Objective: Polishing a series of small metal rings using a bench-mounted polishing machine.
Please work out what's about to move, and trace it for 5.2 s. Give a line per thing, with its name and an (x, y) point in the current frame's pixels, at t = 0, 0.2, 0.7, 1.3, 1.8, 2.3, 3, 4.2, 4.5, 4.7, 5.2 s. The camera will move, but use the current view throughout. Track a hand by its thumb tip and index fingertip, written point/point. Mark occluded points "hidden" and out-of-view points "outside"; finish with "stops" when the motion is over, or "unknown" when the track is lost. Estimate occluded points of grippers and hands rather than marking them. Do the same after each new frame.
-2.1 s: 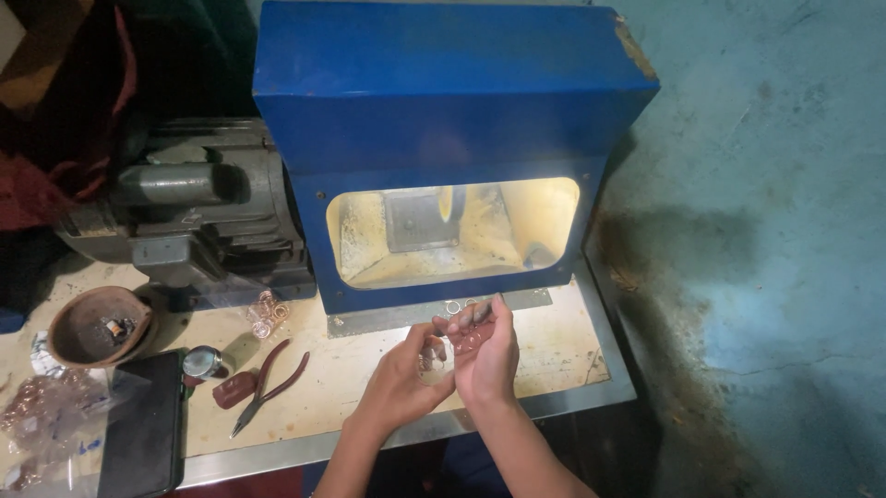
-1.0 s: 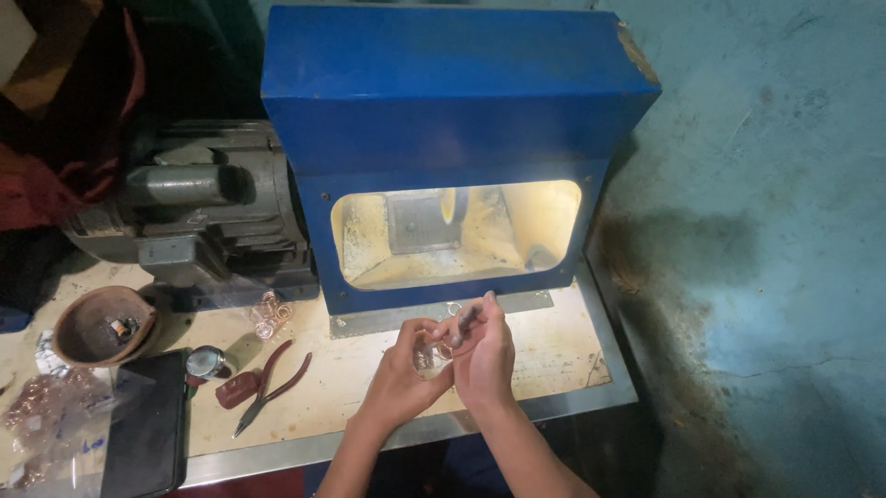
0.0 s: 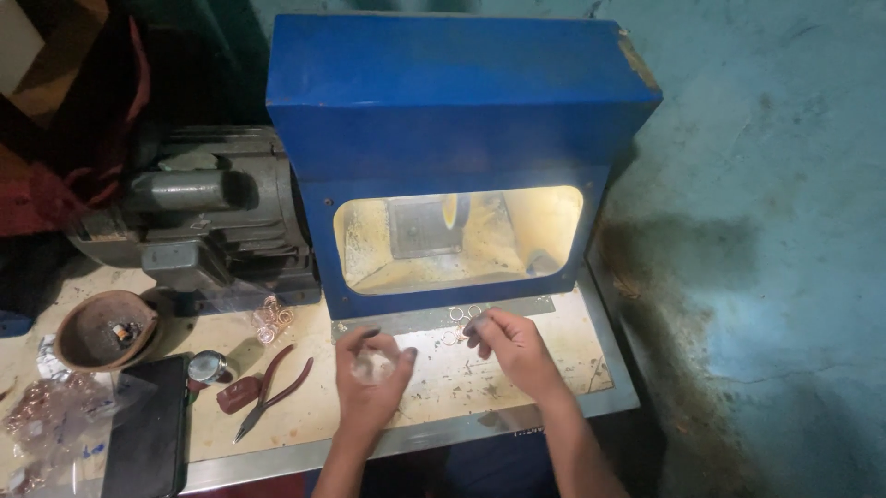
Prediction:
small clear ring bag with blue mark: (374, 365) (340, 367) (395, 359) (392, 359) (395, 365) (395, 364) (395, 364) (406, 366) (433, 369) stops
left hand: (413, 356)/(377, 328) (381, 354)/(329, 335) (424, 365)/(407, 321) (420, 361)/(412, 318) (423, 363)/(419, 318) (425, 361)/(420, 319) (424, 361)/(418, 320) (446, 378)/(426, 327) (464, 378)/(455, 337) (461, 374)/(440, 359) (461, 371)/(445, 342)
right hand: (480, 321)/(463, 338) (486, 333)/(484, 309) (439, 330)/(459, 331) (448, 322)/(472, 335) (443, 324)/(461, 328) (453, 318)/(475, 334) (453, 320)/(474, 339) (492, 320)/(513, 361) (471, 274)/(474, 328) (444, 273)/(445, 330) (463, 274)/(446, 326)

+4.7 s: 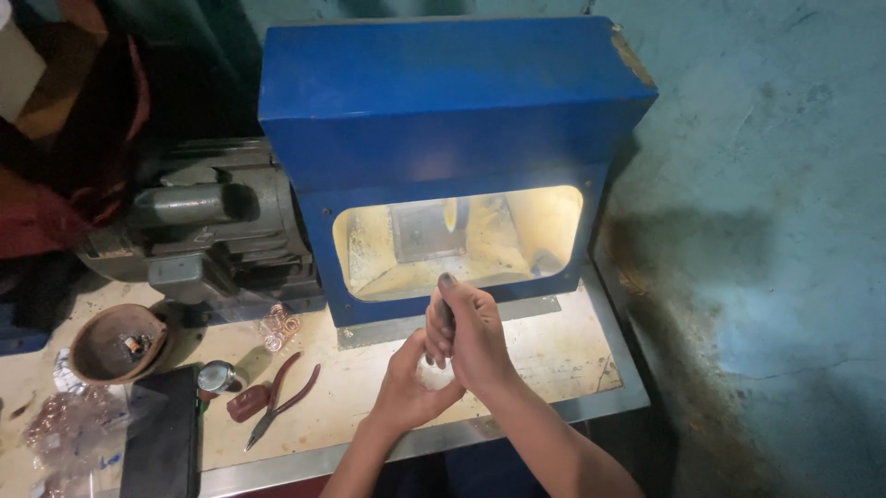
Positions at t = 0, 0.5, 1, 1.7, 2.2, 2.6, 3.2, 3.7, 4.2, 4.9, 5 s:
small clear ring bag with blue mark: (433, 372) (433, 369) (417, 371) (385, 373) (340, 359) stops
single polished metal ring: hidden hidden (494, 345) (476, 373) (460, 370) (462, 356) (460, 364) (471, 397) (477, 413) stops
left hand: (465, 375)/(443, 361) (464, 372)/(447, 343) (451, 371)/(433, 328) (404, 354)/(403, 332) (443, 413)/(444, 399) (460, 363)/(462, 348) (455, 365)/(460, 355) (470, 396)/(467, 386) (475, 402)/(473, 410) (476, 416)/(471, 418) (476, 415)/(471, 416)
right hand: (441, 276)/(444, 333) (460, 276)/(445, 329) (494, 347)/(488, 336) (477, 376)/(472, 368) (461, 372)/(460, 362) (466, 359)/(461, 350) (464, 369)/(463, 357) (474, 402)/(471, 395) (473, 413)/(472, 411) stops

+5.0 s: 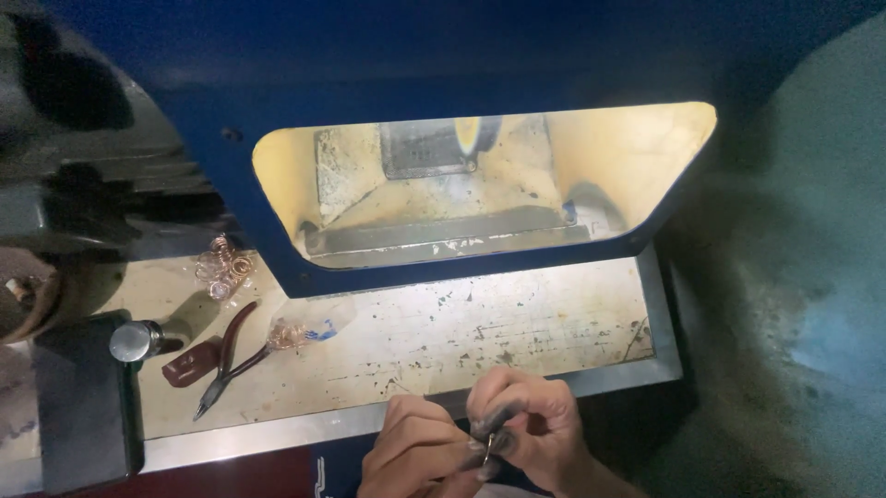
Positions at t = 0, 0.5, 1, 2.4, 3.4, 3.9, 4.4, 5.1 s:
small clear ring bag with blue mark: (307, 331) (307, 331) (307, 331) (307, 331) (307, 331) (307, 331) (307, 331) (401, 369)
single polished metal ring: (489, 447) (486, 444) (501, 474) (513, 486) (510, 490) (501, 475) (464, 409) (431, 385)
left hand: (494, 458)/(486, 454) (492, 451)/(482, 449) (494, 480)/(501, 482) (507, 483)/(515, 493) (495, 485)/outside (489, 468)/(493, 495) (365, 350)/(290, 302) (435, 365)/(408, 316)
right hand: (486, 432)/(479, 433) (489, 429)/(477, 430) outside/(557, 490) (578, 471)/(545, 474) (558, 430)/(555, 456) (522, 488)/(527, 454) (459, 422)/(456, 409) (434, 389)/(432, 365)

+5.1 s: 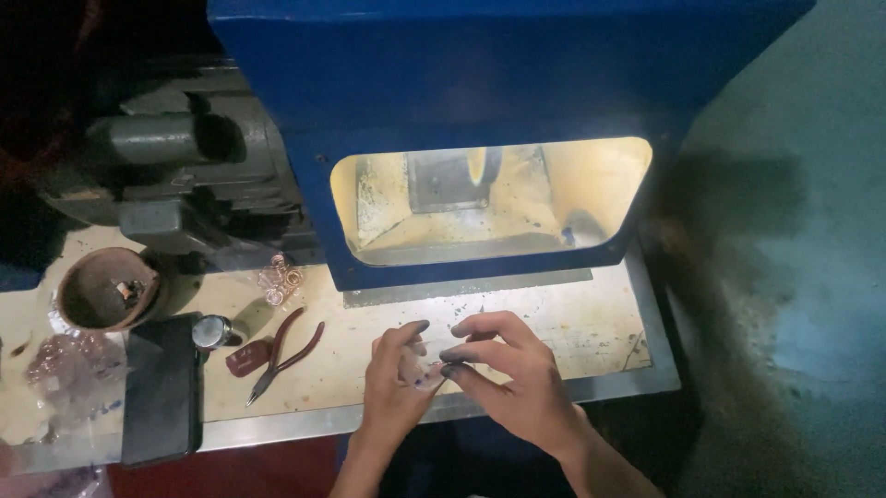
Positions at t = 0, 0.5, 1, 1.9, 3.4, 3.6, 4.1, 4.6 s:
small clear ring bag with blue mark: (419, 371) (424, 370) (446, 365) (457, 378) (458, 363) (457, 353) (449, 348) (450, 360)
left hand: (449, 367)/(427, 323) (450, 367)/(429, 325) (468, 386)/(464, 367) (483, 393)/(473, 360) (444, 368)/(442, 356) (442, 361)/(441, 353) (435, 351)/(419, 330) (444, 384)/(435, 357)
right hand: (447, 368)/(445, 347) (443, 380)/(435, 356) (474, 337)/(479, 307) (478, 370)/(471, 359) (474, 355)/(474, 342) (473, 348)/(471, 339) (463, 343)/(475, 313) (461, 375)/(465, 348)

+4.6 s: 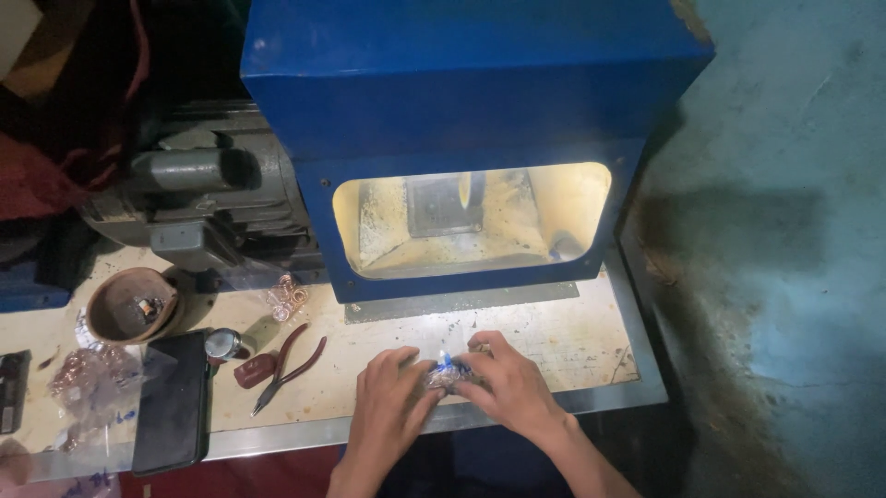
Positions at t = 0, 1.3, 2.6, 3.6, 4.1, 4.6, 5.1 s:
small clear ring bag with blue mark: (446, 371) (169, 372) hidden hidden hidden hidden hidden
clear ring bag with white sticker and blue writing: (287, 297) (282, 303) (494, 326) (457, 357) (438, 334) (422, 340) (436, 334)
left hand: (440, 394)/(432, 367) (207, 336)/(187, 334) (244, 296)/(208, 280) (435, 356)/(456, 356) (420, 340)/(411, 326) (396, 338)/(372, 316) (439, 345)/(441, 330)
right hand: (456, 385)/(459, 360) (304, 350)/(285, 335) (522, 330)/(516, 304) (495, 339)/(497, 321) (487, 319)/(484, 301) (492, 320)/(486, 311) (466, 335)/(454, 334)

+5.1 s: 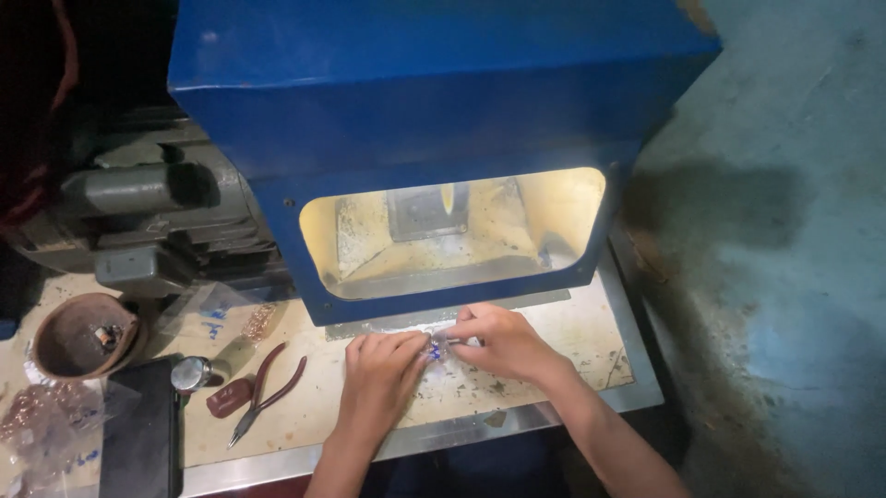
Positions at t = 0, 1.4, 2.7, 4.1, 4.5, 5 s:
clear ring bag with white sticker and blue writing: (424, 349) (395, 355) (368, 354) stops
single metal ring: hidden hidden (464, 404) (473, 424) (475, 432) (478, 443)
left hand: (427, 360)/(428, 343) (377, 373)/(384, 357) (462, 409)/(462, 394) (472, 430)/(476, 406) (478, 435)/(481, 412) (480, 444)/(484, 432)
right hand: (455, 348)/(443, 347) (481, 329)/(471, 308) (469, 413)/(471, 397) (469, 431)/(470, 451) (474, 437)/(472, 454) (467, 449)/(464, 457)

